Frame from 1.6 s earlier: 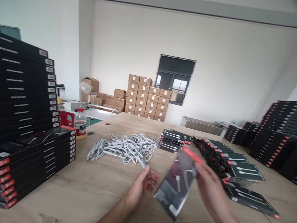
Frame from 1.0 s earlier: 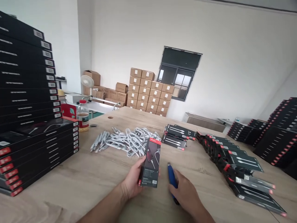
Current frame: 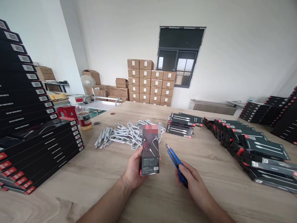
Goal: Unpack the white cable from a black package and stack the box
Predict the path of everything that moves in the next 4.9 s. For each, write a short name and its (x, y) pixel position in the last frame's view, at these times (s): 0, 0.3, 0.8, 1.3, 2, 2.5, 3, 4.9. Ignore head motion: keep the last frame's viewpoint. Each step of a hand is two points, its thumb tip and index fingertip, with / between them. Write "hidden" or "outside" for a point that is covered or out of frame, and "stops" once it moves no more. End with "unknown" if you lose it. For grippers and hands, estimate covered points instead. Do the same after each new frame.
black cable box with red top: (150, 151) (149, 150) (151, 151) (153, 152) (158, 166) (165, 173) (152, 152) (146, 144)
blue utility knife: (177, 165) (168, 169) (168, 170) (169, 166) (173, 165) (182, 159) (175, 164) (187, 176)
clear plastic wrap: (150, 151) (149, 150) (151, 151) (153, 152) (158, 166) (165, 173) (152, 152) (146, 144)
left hand: (145, 146)/(155, 147) (144, 146)/(154, 149) (145, 146)/(155, 149) (148, 147)/(160, 153) (153, 150)/(165, 168) (163, 159)/(173, 175) (148, 147)/(159, 148) (145, 143)/(151, 141)
right hand: (177, 164)/(174, 172) (173, 175)/(166, 162) (173, 177)/(166, 163) (175, 173)/(169, 159) (177, 171)/(172, 159) (182, 164)/(181, 153) (178, 171)/(173, 158) outside

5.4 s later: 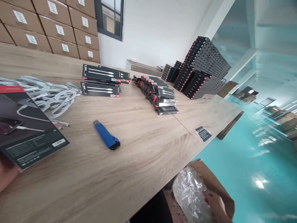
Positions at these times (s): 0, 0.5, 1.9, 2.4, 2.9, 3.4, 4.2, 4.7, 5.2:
black cable box with red top: outside (2, 136) hidden outside outside outside (25, 145) (39, 152) (46, 167)
blue utility knife: (107, 136) (107, 136) (42, 151) (102, 123) (53, 142) (113, 130) (106, 131) stops
clear plastic wrap: outside (2, 136) hidden outside outside outside (33, 148) (39, 152) (52, 166)
right hand: (201, 186)/(205, 196) (127, 132)/(128, 133) (52, 157)/(33, 145) (96, 120)/(96, 116) (57, 150)/(43, 140) (111, 126)/(111, 122) (65, 135)/(81, 148) (59, 141)/(80, 144) (95, 114)/(105, 127)

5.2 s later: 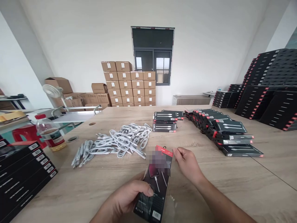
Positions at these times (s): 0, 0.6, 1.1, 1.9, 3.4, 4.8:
black cable box with red top: (155, 184) (154, 187) (156, 183) (161, 161) (155, 176) hidden
clear plastic wrap: (157, 184) (158, 183) (162, 194) (152, 170) (156, 195) (267, 182)
left hand: (151, 195)/(160, 189) (147, 208)/(161, 189) (153, 192)/(162, 177) (145, 168)/(146, 170) (152, 167)/(155, 159) unknown
right hand: (174, 147)/(181, 160) (181, 142)/(186, 153) (165, 161)/(166, 167) (161, 159)/(161, 159) (161, 164)/(158, 166) (276, 177)/(289, 186)

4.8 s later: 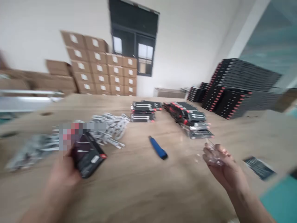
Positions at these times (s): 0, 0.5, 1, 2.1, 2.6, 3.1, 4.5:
black cable box with red top: hidden hidden (111, 157) (84, 161) (86, 165) (89, 164) (84, 169)
clear plastic wrap: (211, 155) outside hidden hidden hidden hidden hidden

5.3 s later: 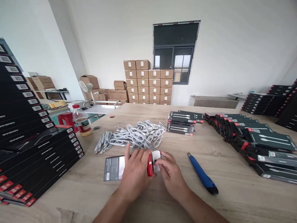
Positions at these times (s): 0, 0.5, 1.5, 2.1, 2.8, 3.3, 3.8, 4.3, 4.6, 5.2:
black cable box with red top: (129, 167) (130, 166) (124, 179) (130, 170) (139, 187) (138, 162) (149, 169) (152, 171) (151, 173) (153, 167)
black inner tray: hidden (154, 160) (166, 167) (155, 161) (137, 185) (137, 153) hidden hidden hidden hidden
left hand: (150, 168)/(154, 154) (149, 164)/(153, 151) (150, 185)/(152, 161) (153, 172)/(153, 146) (136, 189)/(142, 143) (133, 149)/(130, 140) (142, 156)/(142, 152) (141, 161)/(144, 152) (140, 159)/(148, 157) (150, 165)/(145, 141)
right hand: (161, 164)/(154, 167) (152, 165)/(154, 165) (179, 141)/(178, 141) (160, 157)/(157, 153) (150, 182)/(153, 184) (149, 172)/(153, 156) (161, 156)/(156, 153) (162, 157)/(156, 152) (159, 156)/(151, 157) (163, 150)/(157, 146)

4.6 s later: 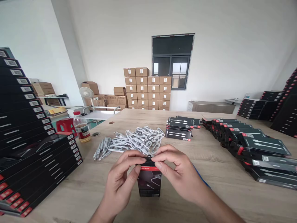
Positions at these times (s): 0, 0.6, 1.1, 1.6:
black cable box with red top: (149, 178) (151, 172) (110, 140) (12, 153)
left hand: (139, 165)/(146, 162) (148, 170)/(144, 147) (103, 162)/(104, 140) (14, 165)/(28, 149)
right hand: (157, 161)/(149, 162) (160, 156)/(155, 152) (153, 176)/(150, 169) (148, 192)/(141, 200)

